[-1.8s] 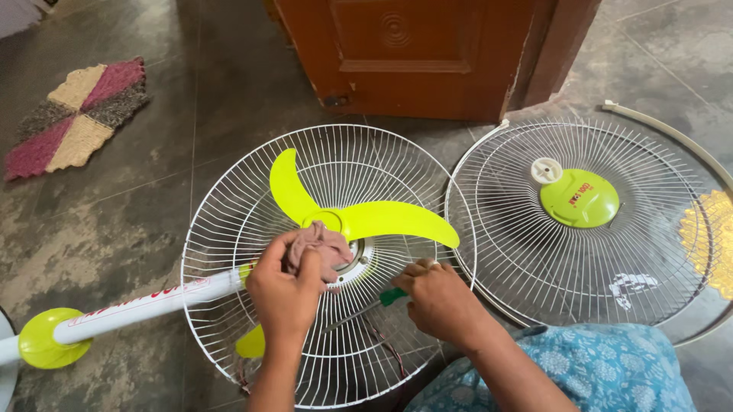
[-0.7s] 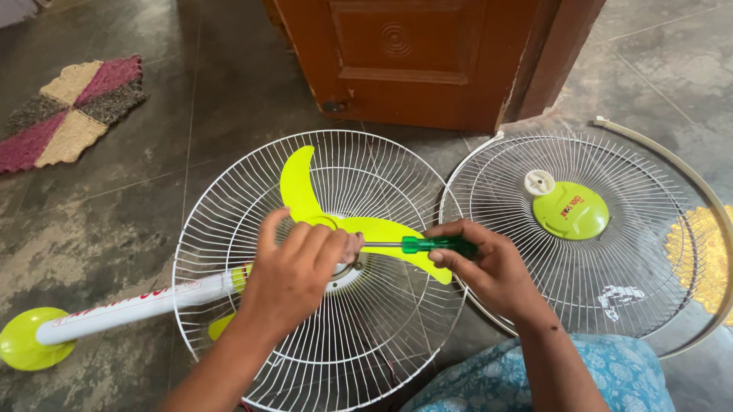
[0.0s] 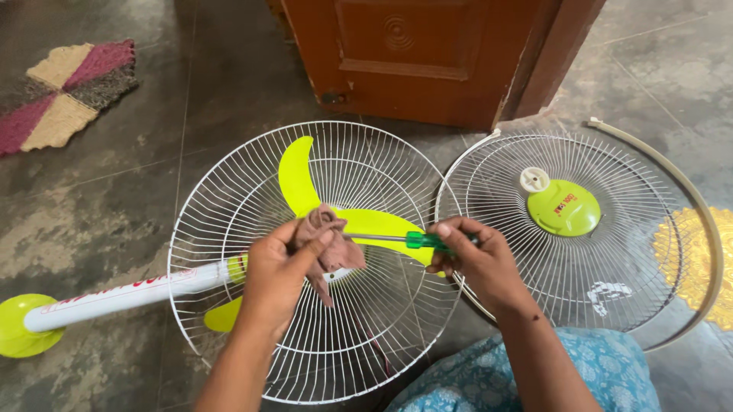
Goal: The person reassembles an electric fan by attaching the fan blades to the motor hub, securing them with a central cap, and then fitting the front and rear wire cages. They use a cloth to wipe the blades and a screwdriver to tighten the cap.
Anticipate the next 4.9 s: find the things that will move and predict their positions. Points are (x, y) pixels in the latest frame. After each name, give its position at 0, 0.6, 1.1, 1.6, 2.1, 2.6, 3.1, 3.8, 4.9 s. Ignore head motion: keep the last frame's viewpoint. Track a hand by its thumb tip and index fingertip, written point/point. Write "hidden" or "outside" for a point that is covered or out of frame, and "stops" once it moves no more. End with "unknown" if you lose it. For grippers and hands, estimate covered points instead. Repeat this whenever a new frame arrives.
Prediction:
pinkish-brown cloth: (326, 243) (346, 269) (384, 279) (403, 245) (354, 222) (403, 218) (410, 219) (413, 227) (276, 228)
green-handled screwdriver: (412, 239) (461, 229) (459, 224) (435, 229) (409, 235) (531, 219) (561, 196) (566, 202) (534, 206)
left hand: (327, 234)/(336, 223) (337, 243)/(351, 232) (389, 273)/(393, 256) (416, 263)/(418, 230) (353, 205)/(365, 204) (419, 225)/(417, 203) (425, 226)/(423, 207) (426, 232)/(425, 212) (258, 223)/(256, 204)
right hand: (446, 230)/(434, 238) (507, 207)/(480, 213) (485, 212)/(460, 215) (421, 247)/(406, 285) (420, 262)/(422, 258) (537, 223)/(526, 207) (564, 201)/(559, 183) (562, 202)/(560, 190) (372, 254)/(374, 203)

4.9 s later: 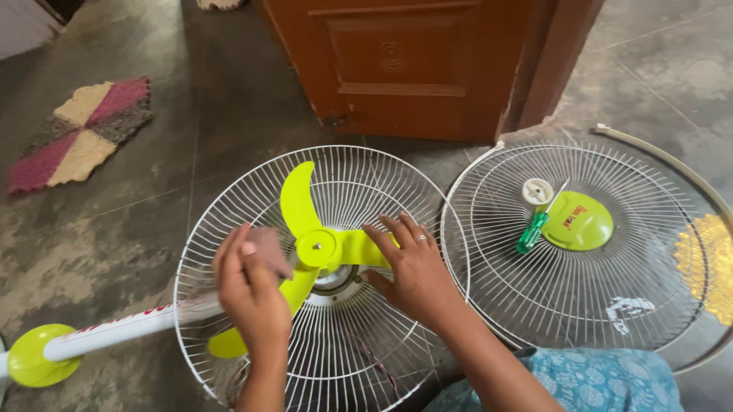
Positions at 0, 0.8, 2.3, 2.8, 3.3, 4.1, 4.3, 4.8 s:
pinkish-brown cloth: (268, 252) (319, 245) hidden (300, 232) (347, 240) (404, 215) (335, 245) (198, 297)
white round blade cap: (537, 191) (537, 191) (537, 191) (537, 191) (537, 191) (514, 185) (471, 164) (343, 284)
left hand: (249, 248)/(248, 229) (324, 250)/(324, 242) (302, 271)/(293, 270) (299, 236)/(300, 237) (352, 239)/(355, 240) (405, 203)/(404, 192) (318, 235)/(313, 224) (268, 304)/(237, 275)
right hand: (365, 272)/(363, 221) (377, 272)/(361, 231) (376, 282)/(362, 236) (381, 284)/(363, 241) (401, 261)/(402, 219) (514, 184)/(510, 173) (475, 191)/(473, 179) (358, 276)/(348, 256)

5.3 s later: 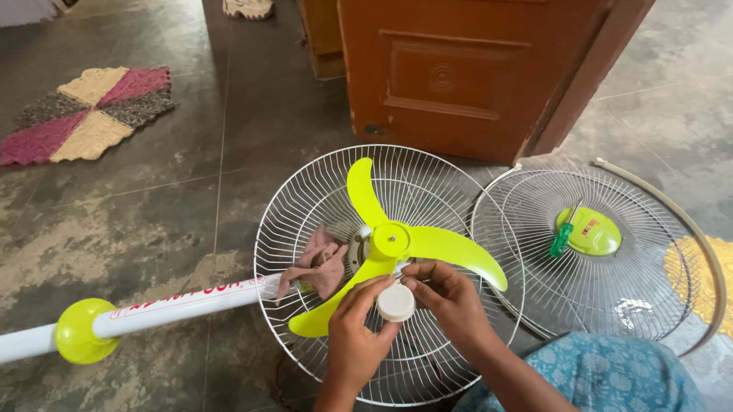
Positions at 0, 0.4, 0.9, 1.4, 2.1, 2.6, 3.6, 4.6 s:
white round blade cap: (395, 302) (384, 290) (355, 298) (381, 242) (400, 242) (395, 244) stops
left hand: (402, 314)/(390, 277) (383, 299)/(374, 278) (329, 292)/(357, 292) (379, 247)/(373, 228) (400, 252)/(398, 227) (399, 258)/(391, 223) (397, 253)/(359, 210) (401, 253)/(362, 213)
right hand: (413, 284)/(407, 275) (418, 283)/(412, 272) (417, 277)/(422, 230) (434, 270)/(432, 235) stops

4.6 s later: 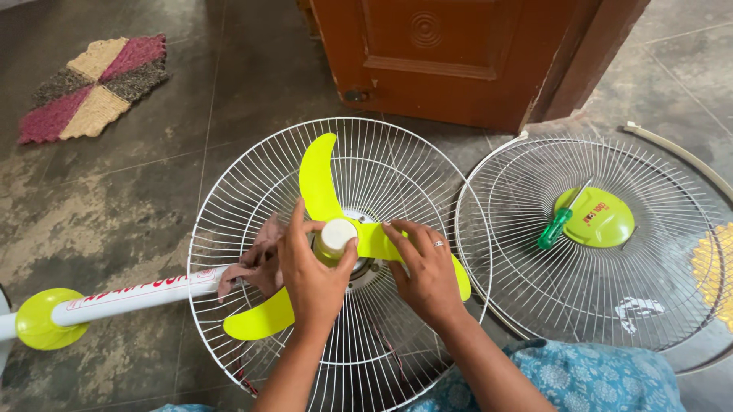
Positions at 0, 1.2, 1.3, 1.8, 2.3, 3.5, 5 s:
left hand: (353, 244)/(300, 201) (350, 249)/(327, 221) (352, 247)/(324, 224) (351, 246)/(329, 219) (345, 251)/(340, 215) (351, 240)/(340, 223) (357, 244)/(323, 191)

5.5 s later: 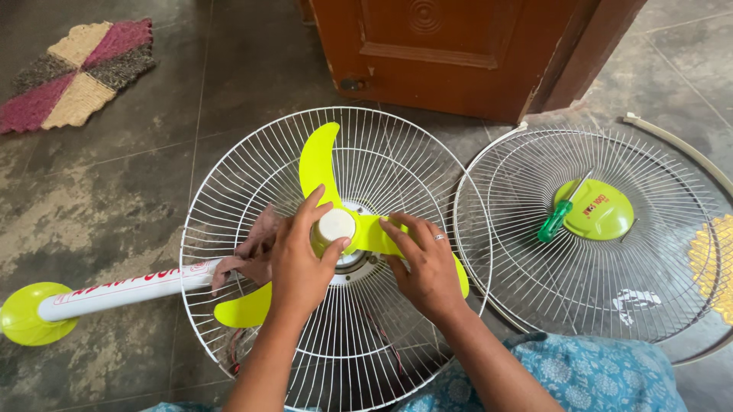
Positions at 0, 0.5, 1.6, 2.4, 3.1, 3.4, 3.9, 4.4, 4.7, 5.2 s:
white round blade cap: (336, 225) (335, 224) (336, 224) (336, 227) (331, 224) (307, 209) (328, 226) (337, 226) stops
left hand: (348, 242)/(321, 190) (351, 239)/(326, 201) (357, 236)/(314, 201) (355, 242)/(312, 187) (348, 232)/(304, 188) (294, 207)/(284, 192) (340, 236)/(312, 195) (348, 237)/(333, 205) stops

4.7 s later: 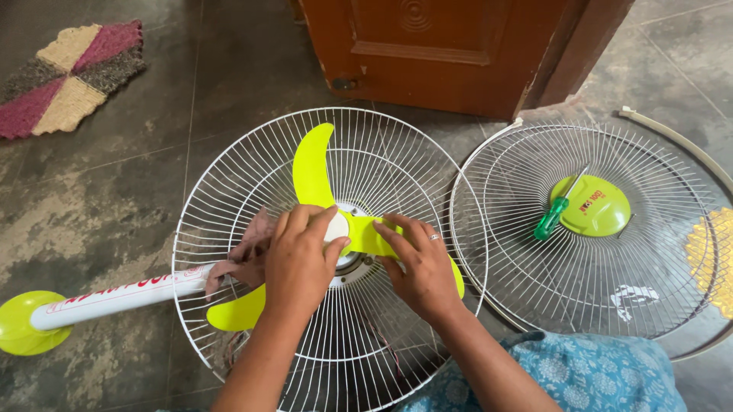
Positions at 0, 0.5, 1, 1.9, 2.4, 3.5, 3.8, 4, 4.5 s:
left hand: (347, 242)/(334, 210) (341, 242)/(329, 210) (359, 239)/(316, 222) (313, 238)/(302, 213) (280, 246)/(288, 224) (378, 213)/(320, 161) (344, 227)/(319, 208) (343, 223)/(334, 192) (301, 214)/(308, 198)

